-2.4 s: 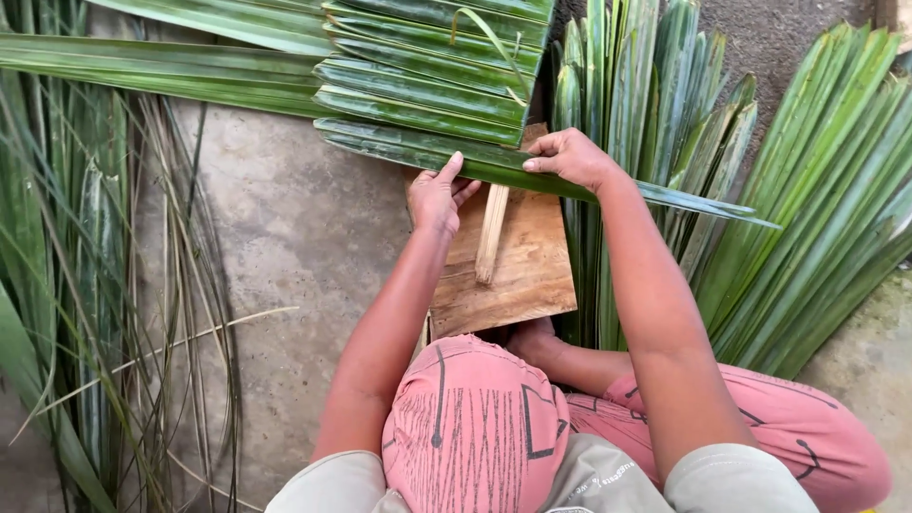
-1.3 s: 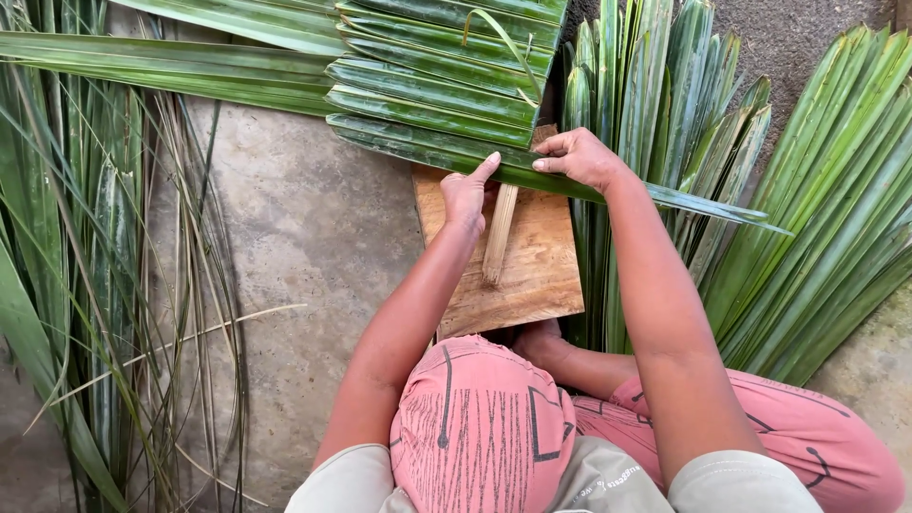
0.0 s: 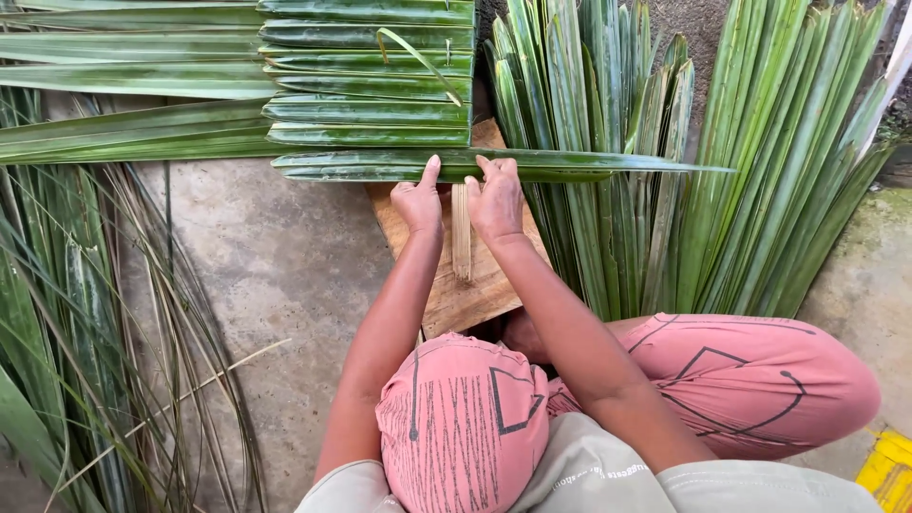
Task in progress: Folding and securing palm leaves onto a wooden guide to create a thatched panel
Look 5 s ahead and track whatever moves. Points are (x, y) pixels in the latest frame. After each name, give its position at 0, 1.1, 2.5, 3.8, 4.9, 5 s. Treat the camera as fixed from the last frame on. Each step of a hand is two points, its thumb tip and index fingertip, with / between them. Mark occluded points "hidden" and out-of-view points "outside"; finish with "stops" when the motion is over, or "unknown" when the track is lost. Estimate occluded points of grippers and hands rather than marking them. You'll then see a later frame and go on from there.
long green palm leaf: (459, 165) (456, 162) (381, 165) (381, 156) (371, 153) (371, 156)
left hand: (433, 157)/(427, 176) (430, 153)/(424, 175) (430, 144)/(425, 159) (427, 130)/(412, 140) stops
right hand: (468, 182)/(476, 159) (459, 166)/(479, 155) (448, 159)/(459, 148) (468, 159)/(458, 164) (453, 132)/(456, 131) (454, 138)/(456, 133)

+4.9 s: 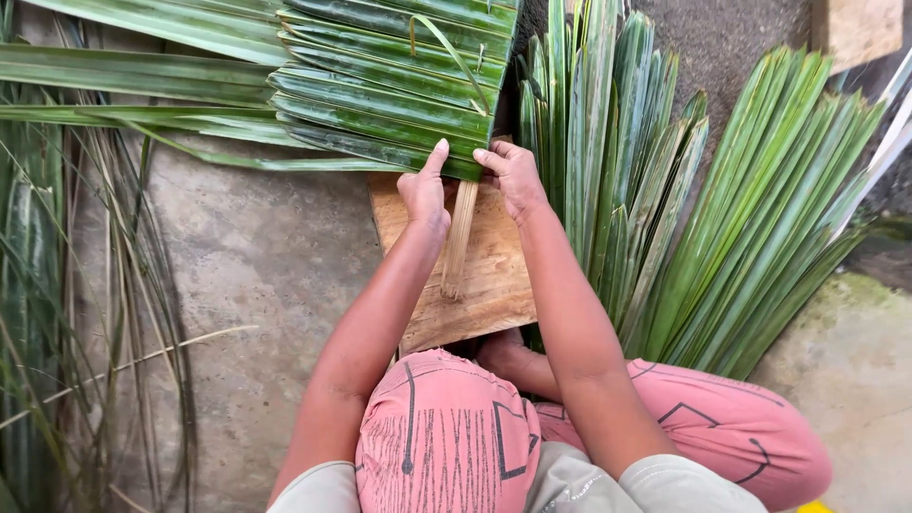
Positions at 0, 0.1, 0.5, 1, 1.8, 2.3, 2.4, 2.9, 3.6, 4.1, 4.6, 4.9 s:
wooden guide stick: (459, 238) (456, 243) (456, 243) (459, 244) (460, 251) (455, 258) (452, 256) (449, 244) (455, 239) (458, 239) (455, 243) (450, 236)
thin stitching strip: (453, 51) (453, 51) (453, 51) (453, 51) (453, 51) (468, 64) (464, 69) (545, 79) (495, 154) (481, 153) (488, 89) (470, 102)
left hand: (448, 137)/(434, 155) (448, 137)/(431, 151) (443, 147)/(433, 168) (447, 141)/(431, 149) (456, 140)/(440, 154) (442, 148)/(436, 151) (442, 148)/(437, 151) (435, 135)/(433, 142) stops
right hand: (473, 149)/(476, 148) (473, 155)/(475, 150) (458, 133)/(465, 124) (457, 133)/(467, 125) (459, 135)/(463, 135) (409, 81)/(404, 67) (401, 73)/(398, 66) (503, 24)/(504, 12) (455, 114)/(453, 116) (452, 118)/(457, 119) (480, 114)/(488, 115) (462, 139)/(463, 134)

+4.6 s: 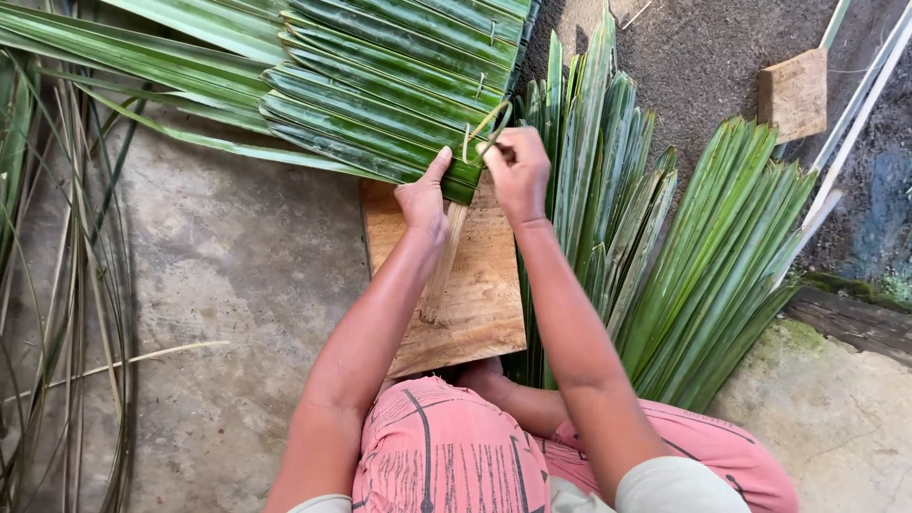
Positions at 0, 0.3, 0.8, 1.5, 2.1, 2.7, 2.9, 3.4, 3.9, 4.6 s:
thatched palm leaf panel: (392, 86) (391, 78) (394, 67) (395, 61) (391, 64) (389, 61) (389, 65) outside (371, 14) (384, 68)
wooden guide stick: (443, 264) (437, 256) (439, 263) (438, 263) (434, 260) (433, 261) (429, 266) (429, 262) (415, 268) (426, 261)
thin stitching strip: (492, 118) (466, 128) (460, 113) (433, 132) (430, 138) (434, 140) (436, 143) (426, 139) (453, 157) (454, 205)
left hand: (449, 146)/(429, 155) (449, 144)/(426, 156) (455, 145)/(427, 149) (452, 144)/(425, 151) (440, 150)/(416, 154) (441, 158)/(413, 148) (436, 163)/(409, 153) (433, 157)/(408, 154) (423, 161)/(406, 175) (437, 157)/(413, 164)
right hand: (482, 140)/(489, 142) (457, 161)/(457, 156) (453, 154)/(458, 146) (437, 171)/(441, 169) (448, 147)/(444, 156) (445, 150)/(453, 161) (448, 160)/(459, 170) (444, 176)/(446, 177) (451, 173)/(456, 182) (466, 263)/(457, 270)

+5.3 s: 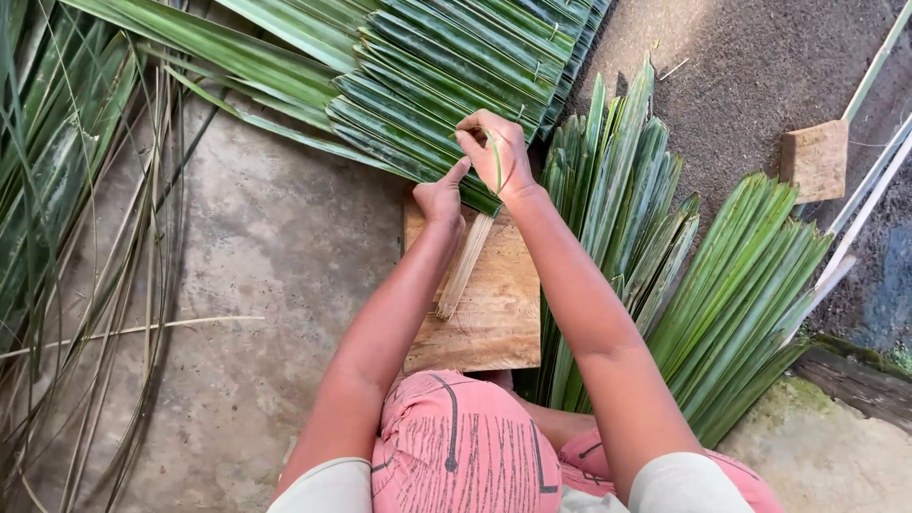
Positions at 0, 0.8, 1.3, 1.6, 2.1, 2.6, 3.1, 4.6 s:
thatched palm leaf panel: (449, 88) (441, 96) (434, 96) (430, 95) (444, 98) outside (481, 4) (441, 4)
wooden guide stick: (465, 265) (460, 269) (453, 294) (454, 296) (466, 312) (502, 310) (482, 288) (460, 277)
thin stitching strip: (497, 160) (477, 162) (494, 162) (496, 178) (488, 196) stops
bunch of dark palm leaves: (613, 214) (613, 214) (613, 214) (613, 214) (613, 214) (613, 214) (613, 214) (561, 218)
left hand: (472, 152)/(451, 167) (472, 164)/(449, 174) (480, 175)/(458, 175) (479, 173)/(459, 175) (474, 263)/(463, 276) (459, 299)/(454, 279) (444, 180)/(443, 185) (541, 192)/(541, 172)
right hand: (458, 135)/(458, 129) (512, 137)/(497, 129) (499, 207)/(492, 242) (490, 216)/(485, 249) (523, 272)/(516, 258) (492, 299)/(492, 287) (476, 283)/(473, 268) (570, 233)/(568, 231)

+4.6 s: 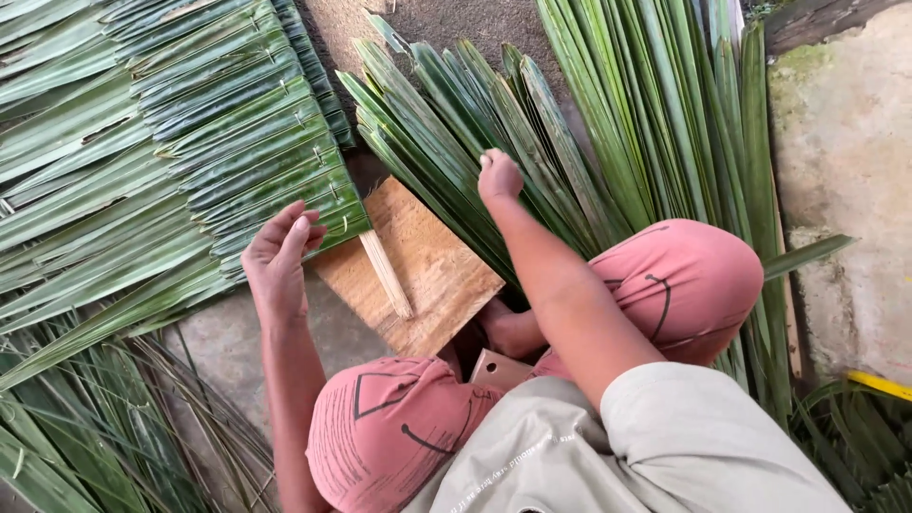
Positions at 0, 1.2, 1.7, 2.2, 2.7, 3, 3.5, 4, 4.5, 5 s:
bunch of dark palm leaves: (477, 150) (477, 165) (483, 179) (472, 185) (472, 185) (472, 185) (482, 187) (475, 161) (465, 168) (463, 168)
left hand: (303, 222)/(299, 207) (322, 284)/(320, 270) (319, 287)/(320, 274) (318, 291)/(319, 278) (285, 287)/(285, 271) (278, 280)/(277, 267) (300, 275)/(300, 264) (296, 272)/(295, 258) (304, 265)/(302, 253) (305, 266)/(303, 257)
right hand: (485, 157)/(485, 156) (487, 179)/(514, 157) (535, 148)/(547, 125) (518, 179)/(510, 168) (600, 99)/(609, 100) (621, 168)/(652, 138) (561, 200)/(575, 175) (539, 192)/(543, 178) (503, 205)/(518, 171) (508, 187)/(504, 181)

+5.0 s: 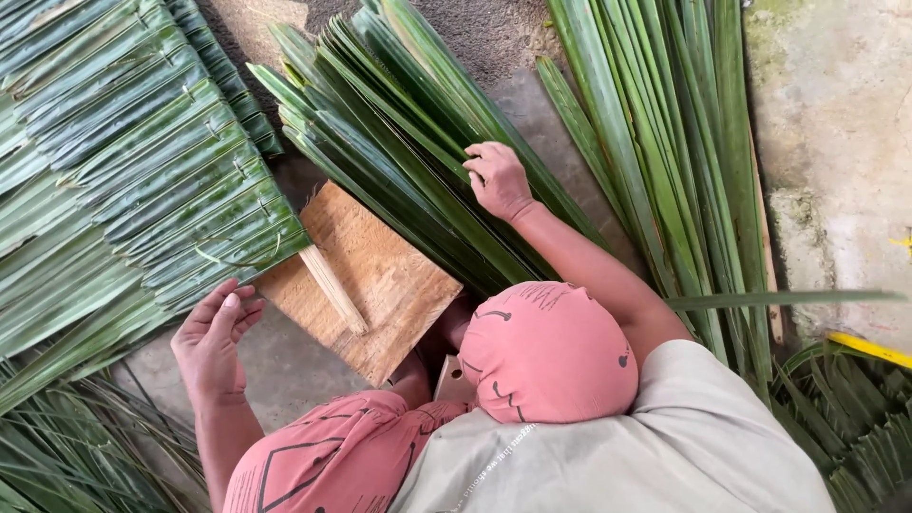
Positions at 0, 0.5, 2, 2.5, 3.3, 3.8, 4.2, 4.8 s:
wooden guide stick: (332, 289) (332, 289) (332, 289) (358, 247) (389, 261) stops
bunch of dark palm leaves: (420, 150) (423, 156) (432, 89) stops
long green palm leaf: hidden hidden (436, 232) (464, 219) (360, 212) (381, 195) stops
dark green palm leaf: hidden hidden hidden (447, 239) (400, 242) stops
left hand: (231, 298)/(230, 286) (227, 279)/(228, 265) (320, 265)/(322, 260) (363, 227)/(354, 217) (236, 311)/(265, 279) (315, 221)/(330, 230) (320, 219)/(335, 229) (312, 221)/(328, 231)
right hand: (469, 173)/(464, 167) (472, 156)/(473, 147) (503, 229)/(464, 198) (510, 212)/(475, 190) (340, 222)/(344, 213) (351, 214)/(361, 195) (358, 207)/(361, 193) (360, 205)/(365, 192)

